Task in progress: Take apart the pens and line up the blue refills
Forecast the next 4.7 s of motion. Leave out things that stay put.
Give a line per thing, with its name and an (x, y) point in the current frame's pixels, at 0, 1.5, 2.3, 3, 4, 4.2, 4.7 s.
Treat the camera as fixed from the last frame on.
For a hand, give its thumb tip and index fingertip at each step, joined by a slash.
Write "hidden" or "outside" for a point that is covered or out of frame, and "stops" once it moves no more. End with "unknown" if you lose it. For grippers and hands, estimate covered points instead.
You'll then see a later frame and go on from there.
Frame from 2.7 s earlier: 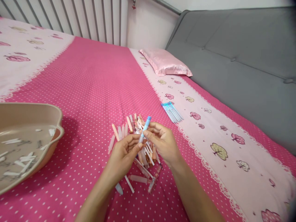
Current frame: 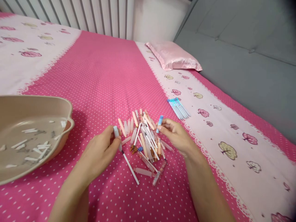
blue upper pen barrel: (160, 124) (161, 121) (181, 114) (164, 121) (164, 118) (162, 118) (156, 122)
pale blue lower pen barrel: (117, 137) (137, 140) (148, 139) (149, 132) (153, 138) (152, 138) (152, 136)
white pen refill: hidden (152, 126) (166, 120) (150, 125) (155, 133) (155, 132) hidden
left hand: (121, 138)/(118, 142) (147, 141)/(140, 149) (146, 141)/(150, 146) (151, 138)/(153, 137) (155, 143)/(158, 142) (154, 142)/(156, 141) (153, 140)/(156, 140)
right hand: (156, 126)/(157, 127) (153, 123)/(154, 127) (173, 113)/(172, 120) (160, 121)/(156, 119) (165, 118)/(163, 115) (163, 120)/(160, 116) (155, 126)/(154, 121)

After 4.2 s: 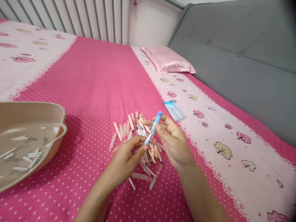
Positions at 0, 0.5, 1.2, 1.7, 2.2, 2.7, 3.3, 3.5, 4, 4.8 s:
blue upper pen barrel: (156, 122) (150, 125) (150, 125) (150, 125) (150, 125) (150, 126) (149, 124) (149, 125) (147, 124) (150, 127)
right hand: (156, 124)/(155, 120) (149, 129)/(148, 124) (148, 134)/(146, 128) (147, 134)/(146, 126) (146, 136)/(147, 126) (142, 139)/(146, 121) (148, 132)/(146, 119) (146, 134)/(147, 120) (147, 135)/(144, 119) (144, 137)/(146, 120)

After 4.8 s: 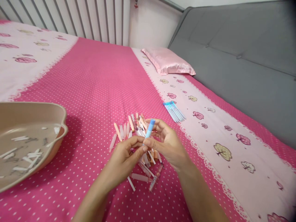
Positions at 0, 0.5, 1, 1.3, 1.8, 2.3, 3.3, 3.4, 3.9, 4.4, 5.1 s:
blue upper pen barrel: (150, 128) (149, 128) (148, 127) (149, 128) (150, 128) (148, 130) (124, 120) (124, 120) (125, 120) (133, 122) (146, 131)
pale blue lower pen barrel: (146, 139) (145, 141) (144, 141) (145, 141) (145, 140) (144, 140) (128, 141) (128, 141) (128, 141) (132, 137) (134, 141)
small blue pen topper: hidden hidden hidden hidden hidden hidden (136, 154) (136, 154) (134, 151) (149, 130) (156, 125)
left hand: (149, 147)/(152, 147) (148, 146)/(152, 146) (149, 146)/(153, 146) (147, 145)/(154, 149) (148, 144)/(153, 139) (149, 146)/(149, 146) (134, 133)/(128, 133) (134, 133)/(128, 133) (136, 134)/(130, 134) (140, 137)/(135, 137) (141, 140)/(139, 138)
right hand: (144, 138)/(146, 121) (146, 137)/(144, 123) (144, 140)/(144, 123) (146, 140)/(139, 123) (144, 140)/(140, 126) (142, 143)/(138, 127) (140, 154)/(135, 151) (140, 155)/(134, 154) (136, 152)/(134, 151) (149, 131)/(147, 129) (160, 126)/(159, 123)

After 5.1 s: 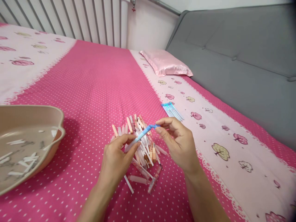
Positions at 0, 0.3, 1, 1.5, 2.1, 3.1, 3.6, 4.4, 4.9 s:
blue upper pen barrel: (144, 133) (144, 134) (145, 136) (147, 137) (140, 126) (146, 127) (144, 121) (145, 122) (158, 132)
pale blue lower pen barrel: (132, 143) (131, 143) (132, 143) (133, 143) (135, 140) (143, 138) (143, 136) (142, 139) (150, 147)
small blue pen topper: (154, 126) (154, 128) (153, 132) (155, 132) (144, 116) (148, 119) (145, 110) (147, 110) (163, 122)
left hand: (139, 142)/(137, 140) (137, 142)/(136, 139) (137, 143)/(136, 139) (138, 143)/(137, 140) (140, 141)/(139, 139) (146, 145)/(149, 136) (147, 145)/(149, 142) (145, 145)/(146, 144) (150, 153)/(152, 152)
right hand: (158, 128)/(156, 124) (161, 128)/(154, 123) (157, 131)/(150, 125) (157, 128)/(151, 125) (159, 126)/(156, 115) (143, 138)/(138, 134) (142, 140)/(141, 131) (153, 127)/(152, 117) (163, 122)/(159, 120)

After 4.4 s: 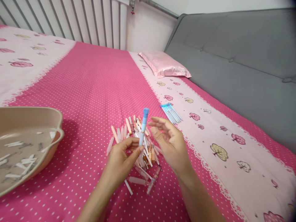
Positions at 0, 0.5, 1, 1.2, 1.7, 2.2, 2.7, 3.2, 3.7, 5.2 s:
blue upper pen barrel: (144, 123) (157, 133) (149, 126) (142, 121) (157, 131) (156, 132) (125, 114) (118, 115) (121, 110) (178, 108)
pale blue lower pen barrel: (141, 140) (149, 148) (144, 142) (141, 138) (148, 146) (148, 147) (130, 133) (127, 132) (132, 129) (183, 117)
small blue pen topper: (146, 112) (161, 123) (152, 115) (144, 110) (161, 122) (162, 122) (122, 103) (113, 105) (115, 99) (175, 103)
left hand: (144, 146)/(145, 145) (149, 154)/(151, 153) (146, 148)/(147, 147) (144, 145)/(144, 144) (148, 153)/(149, 152) (148, 153)/(148, 153) (138, 141)/(132, 138) (138, 140)/(130, 138) (138, 139)/(131, 134) (137, 139)/(133, 137)
right hand: (152, 128)/(151, 118) (161, 124)/(157, 121) (152, 130)/(152, 120) (143, 138)/(142, 126) (162, 121)/(158, 120) (160, 122)/(158, 121) (135, 148)/(137, 141) (133, 148)/(133, 147) (136, 138)/(137, 139) (185, 119)/(187, 120)

